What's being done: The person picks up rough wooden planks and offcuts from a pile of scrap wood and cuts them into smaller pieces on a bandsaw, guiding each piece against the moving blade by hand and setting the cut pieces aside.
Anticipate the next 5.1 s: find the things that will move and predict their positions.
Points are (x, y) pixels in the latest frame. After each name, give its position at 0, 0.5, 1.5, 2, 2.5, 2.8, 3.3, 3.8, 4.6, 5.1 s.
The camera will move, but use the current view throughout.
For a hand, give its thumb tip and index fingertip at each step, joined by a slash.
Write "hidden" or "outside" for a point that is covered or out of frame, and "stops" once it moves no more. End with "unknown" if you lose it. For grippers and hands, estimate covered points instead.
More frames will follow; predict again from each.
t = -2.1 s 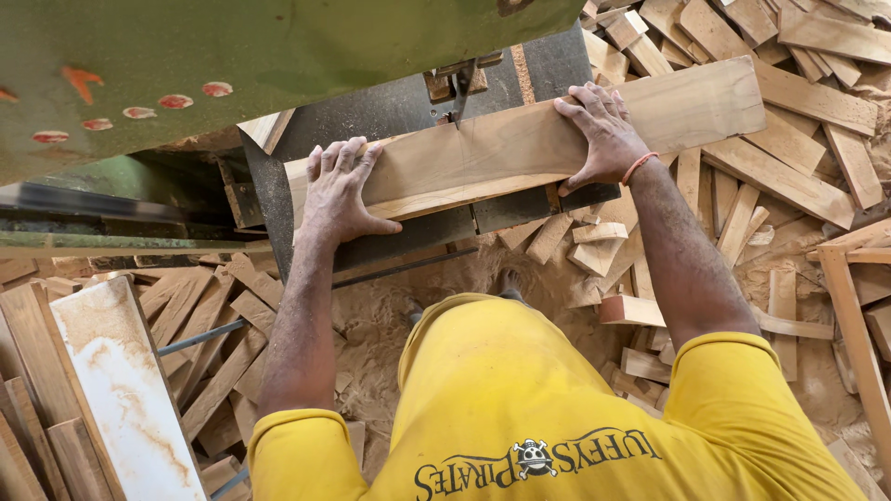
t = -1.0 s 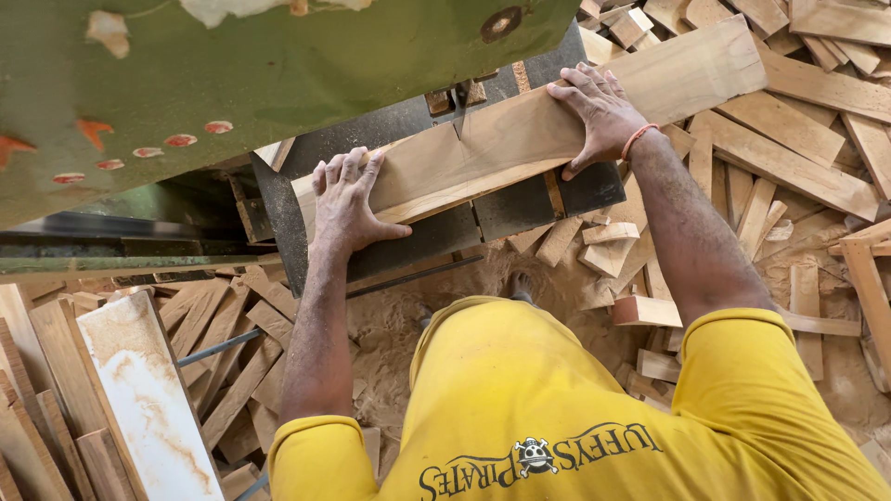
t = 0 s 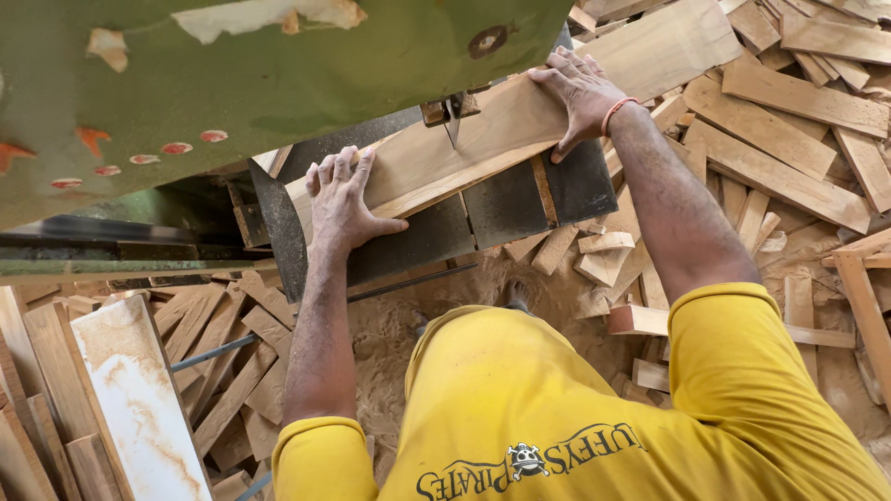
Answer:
long wooden plank: (515, 118) (515, 118) (507, 111) (504, 106) (487, 112) (481, 118) (493, 88) (599, 98) (530, 199) (476, 206)
short curved-end wood block: hidden hidden hidden hidden hidden hidden hidden (293, 158) (270, 147) (270, 147)
left hand: (404, 235)/(368, 151) (411, 238)/(372, 159) (414, 228)/(367, 149) (415, 220)/(365, 144) (419, 218)/(365, 144) (421, 214)/(365, 151) (419, 197)/(357, 140) (361, 152)/(280, 116) (455, 290)/(417, 205) (405, 297)/(368, 205)
right hand: (560, 162)/(534, 72) (562, 157)/(536, 63) (555, 133)/(533, 60) (554, 122)/(538, 68) (542, 117)/(517, 63) (517, 79)/(495, 1) (505, 64)/outside (588, 167)/(542, 80) (503, 265)/(490, 171) (583, 237)/(614, 158)

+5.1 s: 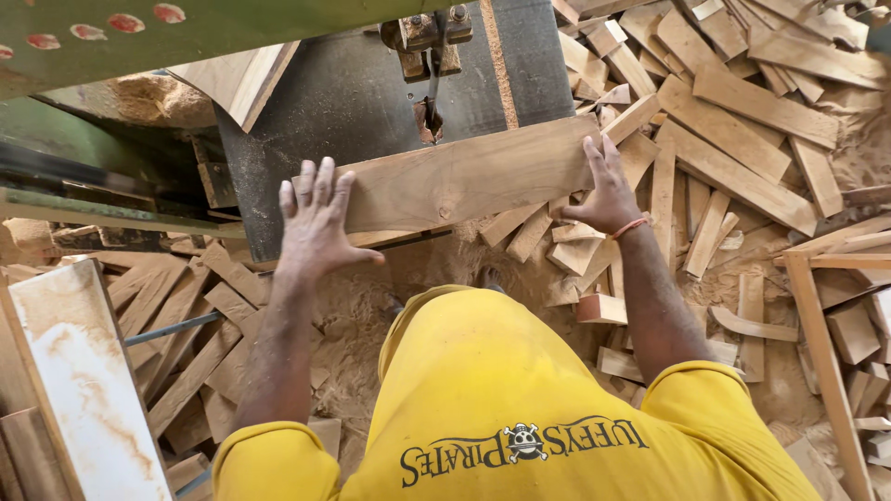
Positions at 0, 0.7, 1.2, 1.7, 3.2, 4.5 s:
long wooden plank: (452, 178) (449, 158) (450, 150) (448, 145) (452, 132) (450, 116)
left hand: (377, 266)/(342, 169) (376, 234)/(352, 138) (379, 229)/(355, 129) (379, 224)/(353, 126) (390, 222)/(355, 131) (394, 207)/(350, 120)
right hand: (556, 216)/(589, 138) (558, 189)/(591, 128) (559, 183)/(593, 120) (559, 175)/(592, 111) (559, 152)/(590, 86) (556, 123)/(578, 53)

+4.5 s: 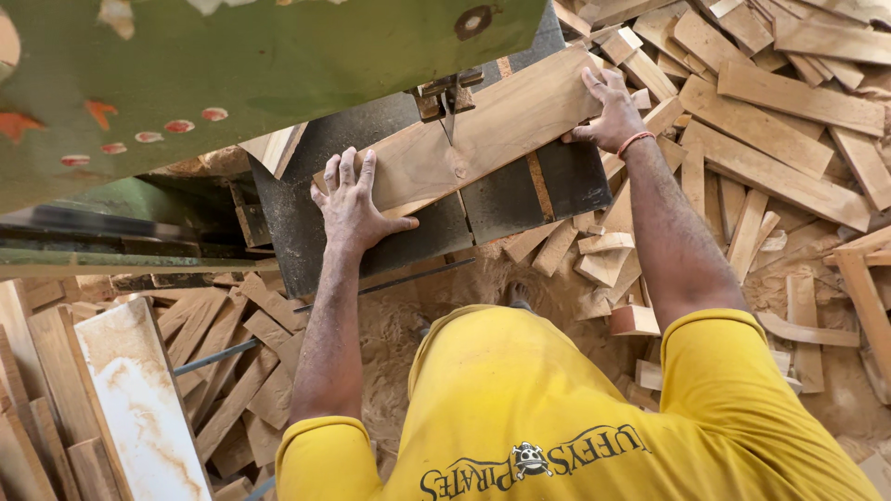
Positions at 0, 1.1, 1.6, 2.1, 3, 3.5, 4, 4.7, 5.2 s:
long wooden plank: (464, 142) (456, 128) (456, 123) (457, 119) (454, 122) (451, 121) (442, 117) (487, 74) (489, 69)
left hand: (414, 233)/(369, 155) (419, 219)/(367, 145) (420, 213)/(367, 142) (422, 209)/(365, 143) (429, 208)/(367, 148) (431, 203)/(366, 147) (429, 194)/(362, 142) (432, 201)/(363, 154) (421, 229)/(368, 169)
right hand: (569, 139)/(585, 70) (561, 112)/(572, 41) (559, 105)/(567, 30) (553, 99)/(560, 22) (542, 88)/(537, 12) (535, 78)/(528, 27) (522, 58)/outside (497, 58)/outside (497, 74)/outside

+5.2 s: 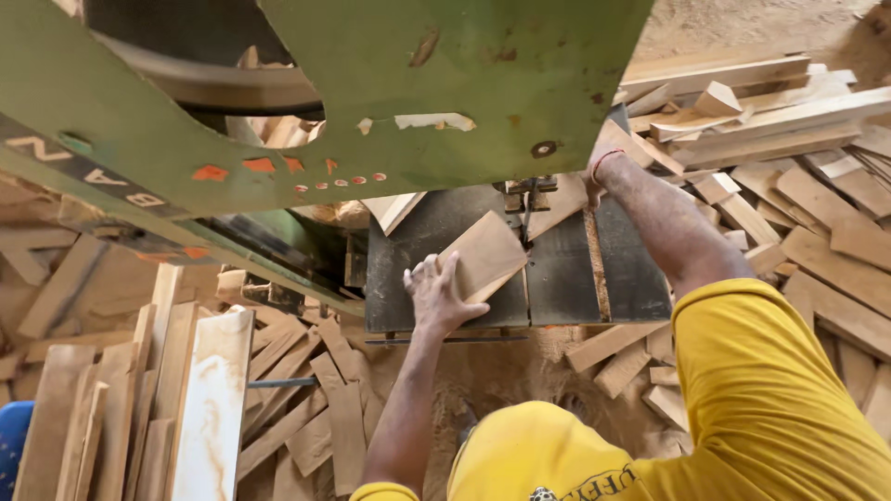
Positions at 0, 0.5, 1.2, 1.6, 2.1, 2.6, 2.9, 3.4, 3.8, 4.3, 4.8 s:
long wooden plank: (574, 192) (630, 273) (595, 297) (591, 292) (591, 255) (589, 253) (589, 250) (587, 246) (585, 240) (583, 232) (581, 224)
short curved-end wood block: (476, 260) (393, 199) (402, 211) stops
left hand: (485, 313)/(452, 252) (433, 194)/(398, 164) (528, 354)/(512, 319) (526, 342)/(515, 320) (537, 319)/(528, 299) (539, 320)/(529, 299) (540, 319)/(530, 299) (537, 314)/(528, 298) (535, 307)/(526, 290) (535, 299)/(524, 283) (532, 289)/(520, 276)
right hand: (580, 197)/(545, 135) (646, 311)/(629, 233) (602, 343)/(603, 260) (625, 333)/(665, 281) (633, 288)/(654, 232) (630, 284)/(650, 227) (629, 280)/(650, 224) (624, 277)/(644, 221) (623, 271)/(643, 215) (620, 262)/(639, 206) (616, 252)/(636, 196)

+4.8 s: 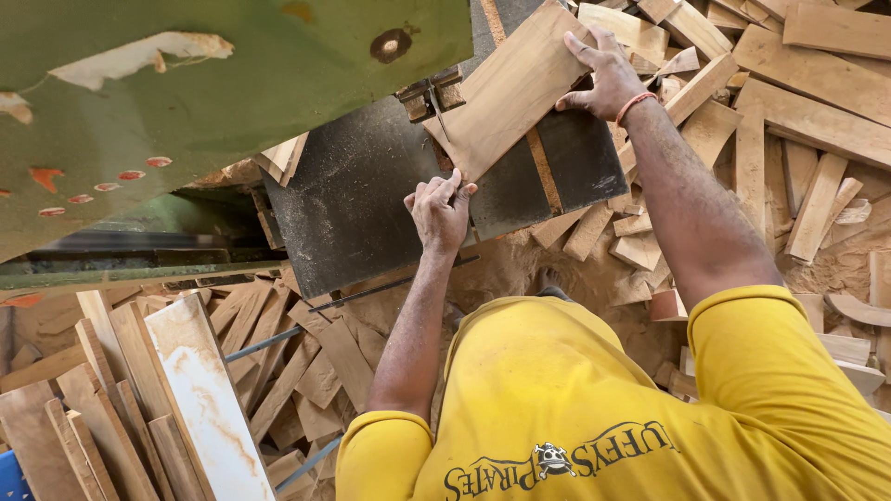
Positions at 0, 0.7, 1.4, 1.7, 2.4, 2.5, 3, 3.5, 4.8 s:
long wooden plank: (511, 90) (506, 69) (551, 168) (535, 201) (512, 213) (507, 208) (504, 203) (502, 204) (504, 184)
left hand: (475, 184)/(458, 173) (464, 161)/(453, 166) (471, 223)/(464, 224) (444, 209)/(430, 198) (455, 197)/(441, 188) (459, 196)/(443, 185) (458, 187)/(445, 178) (456, 185)/(444, 176) (455, 168)/(442, 159)
right hand: (558, 113)/(568, 35) (542, 93)/(555, 11) (608, 177)/(642, 145) (609, 233)/(624, 221) (577, 256)/(570, 251) (570, 253)/(564, 249) (561, 250)/(562, 238) (559, 246)/(558, 235) (561, 227)/(558, 218)

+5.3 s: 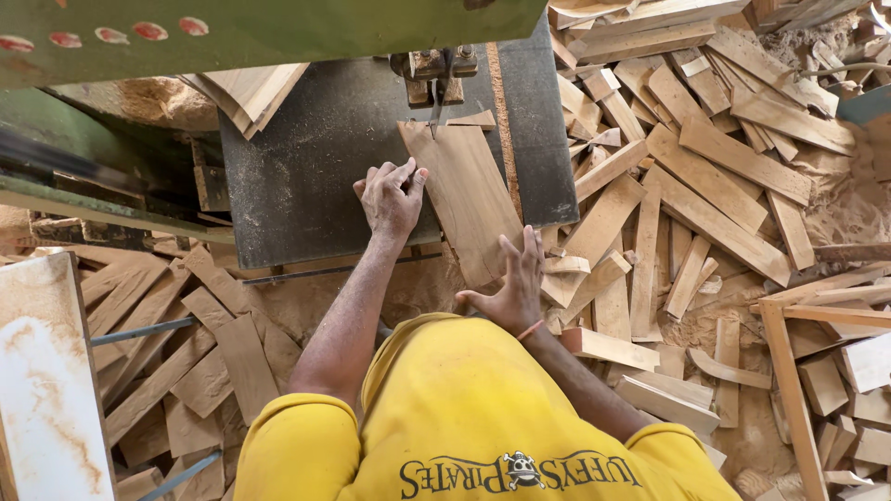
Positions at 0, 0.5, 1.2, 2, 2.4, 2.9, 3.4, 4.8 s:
long wooden plank: (466, 198) (464, 193) (464, 184) (461, 175) (459, 170) (456, 160) (457, 152) (465, 181)
left hand: (425, 173)/(412, 162) (421, 169)/(411, 159) (408, 176)/(410, 156) (402, 181)/(405, 160) (397, 176)/(400, 154) (395, 168)/(399, 149) (390, 161)/(393, 140) (449, 266)/(426, 215)
right hand: (462, 295)/(511, 236) (462, 283)/(496, 228) (469, 269)/(498, 213) (475, 264)/(498, 207) (478, 257)/(497, 197) (481, 244)/(495, 184) (482, 232)/(491, 171) (470, 262)/(502, 214)

